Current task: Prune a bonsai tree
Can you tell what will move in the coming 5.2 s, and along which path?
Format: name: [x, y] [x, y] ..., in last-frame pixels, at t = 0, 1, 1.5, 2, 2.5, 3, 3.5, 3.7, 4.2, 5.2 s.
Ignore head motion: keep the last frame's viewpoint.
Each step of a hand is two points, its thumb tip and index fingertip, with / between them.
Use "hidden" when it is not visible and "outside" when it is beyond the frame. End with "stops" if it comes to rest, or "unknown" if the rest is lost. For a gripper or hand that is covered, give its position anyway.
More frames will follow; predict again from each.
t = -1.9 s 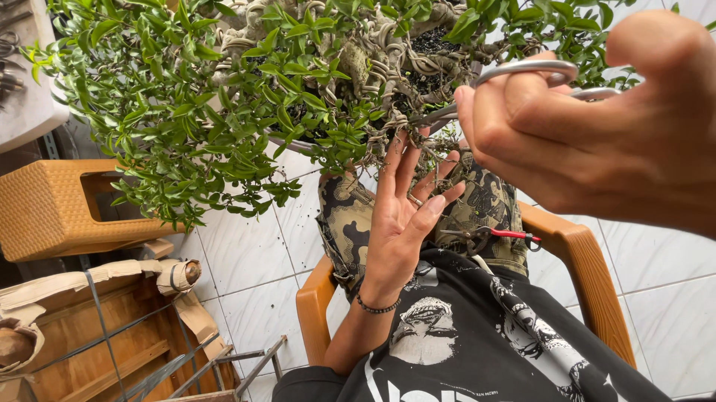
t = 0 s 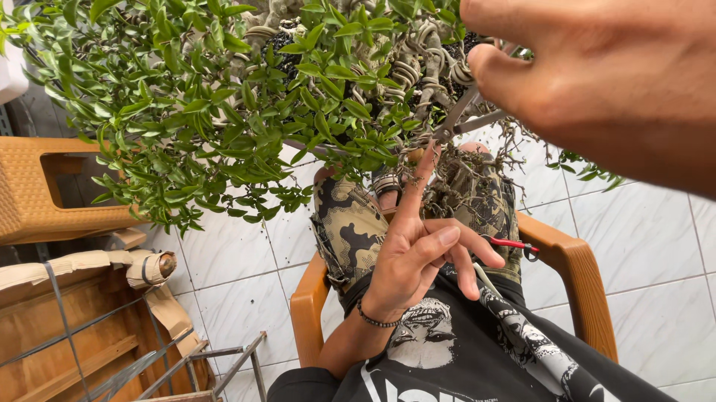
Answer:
long steel bonsai cutters: hidden hidden hidden [662, 172] [484, 218] [489, 201] [484, 209] [488, 196] [487, 198] [595, 110]
left hand: [452, 229]/[432, 149] [452, 229]/[438, 149] [457, 227]/[463, 171] [434, 218]/[441, 198] [447, 234]/[456, 204] [447, 235]/[457, 202] [436, 234]/[451, 218] [437, 236]/[454, 220] [428, 234]/[440, 216] [421, 228]/[424, 202]

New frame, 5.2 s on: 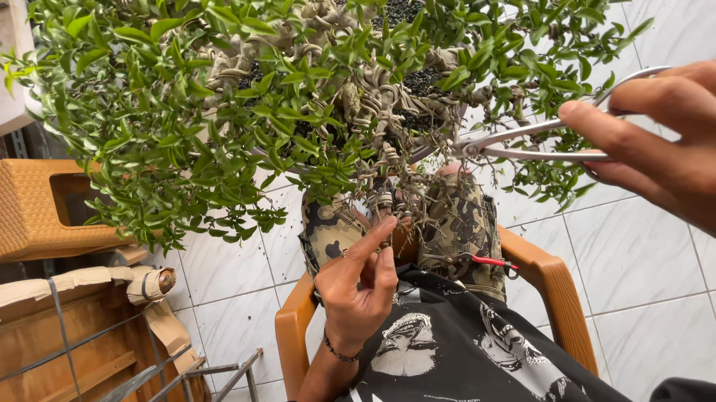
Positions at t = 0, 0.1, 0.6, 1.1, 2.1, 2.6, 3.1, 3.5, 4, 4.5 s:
long steel bonsai cutters: [548, 140] [546, 139] [546, 144] [517, 177] [473, 226] [468, 221] [474, 225] [484, 221] [482, 212] [490, 228]
left hand: [386, 251]/[388, 227] [388, 246]/[392, 220] [397, 237]/[403, 213] [397, 248]/[399, 223] [448, 157]/[443, 150] [436, 162]/[435, 150] [434, 161]/[434, 150] [433, 159]/[437, 148] [437, 159]/[438, 146] [447, 160]/[435, 150]
right hand: [589, 151]/[573, 108] [585, 151]/[567, 104] [631, 124]/[561, 118] unknown

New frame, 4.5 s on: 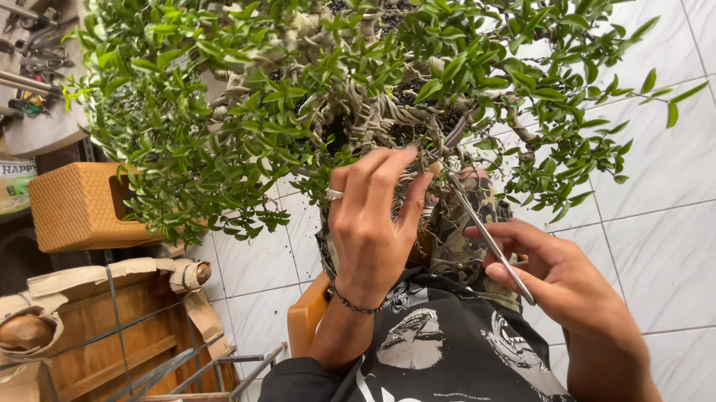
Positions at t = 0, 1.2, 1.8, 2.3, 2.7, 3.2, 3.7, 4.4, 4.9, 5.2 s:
long steel bonsai cutters: [488, 237] [471, 229] [461, 169] [450, 108] [451, 116] [433, 142] [468, 161] [509, 184] stops
left hand: [427, 171]/[412, 161] [411, 166]/[424, 153] [409, 217]/[417, 187] [401, 216]/[416, 186] [398, 221]/[414, 189] [397, 224]/[413, 191] [399, 216]/[412, 189] [403, 210]/[411, 182] stops
right hand: [489, 269]/[472, 237] [470, 264]/[453, 231] unknown

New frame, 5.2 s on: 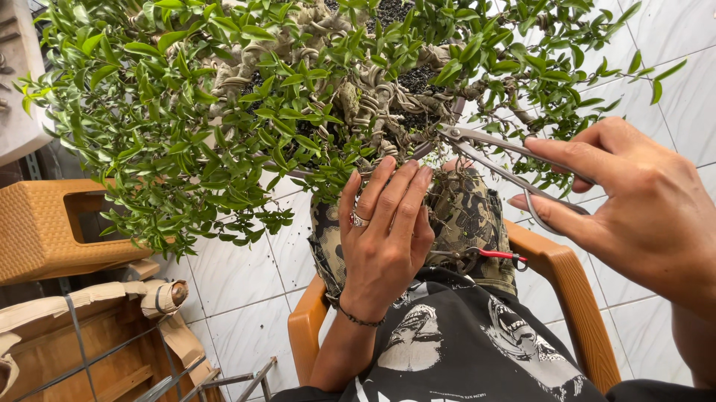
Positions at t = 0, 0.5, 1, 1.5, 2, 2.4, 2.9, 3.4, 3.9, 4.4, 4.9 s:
long steel bonsai cutters: [515, 165] [535, 164] [525, 148] [523, 151] [521, 139] [514, 131] [552, 176] [551, 179] [531, 188] [523, 194] [522, 199]
left hand: [420, 200]/[426, 172] [423, 200]/[431, 171] [420, 166]/[420, 134] [408, 159]/[411, 129] [410, 158]/[417, 124] [410, 160]/[415, 122] [439, 127]/[439, 109] [434, 117]/[429, 123] [416, 151]/[427, 130] [414, 154]/[423, 134] [412, 156]/[423, 134]
right hand: [526, 199]/[528, 145] [543, 199]/[551, 138] [529, 186]/[550, 125] [528, 178]/[547, 129] [526, 159]/[545, 116] [515, 170]/[548, 96] [549, 211]/[591, 153] [547, 215]/[588, 163] [547, 205]/[557, 175] [531, 216]/[541, 184] [523, 219]/[537, 184]

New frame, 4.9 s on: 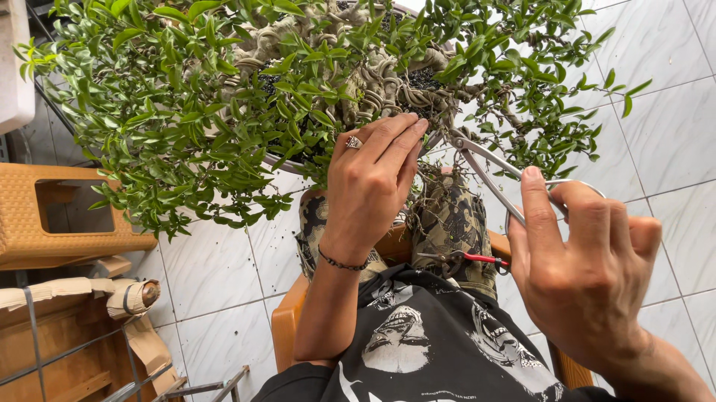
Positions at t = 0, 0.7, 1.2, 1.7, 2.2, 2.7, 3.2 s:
long steel bonsai cutters: [515, 185] [529, 132] [509, 178] [544, 112] [464, 90] [477, 81] [459, 90]
left hand: [416, 141]/[427, 121] [416, 138]/[427, 120] [414, 137]/[425, 120] [411, 148]/[410, 130] [410, 152]/[407, 140] stops
right hand: [514, 206]/[529, 171] [548, 156]/[540, 114] [527, 211]/[511, 170] [586, 86]/[536, 71] [556, 44]/[471, 58] [492, 57]/[497, 53] [492, 99]/[464, 74]

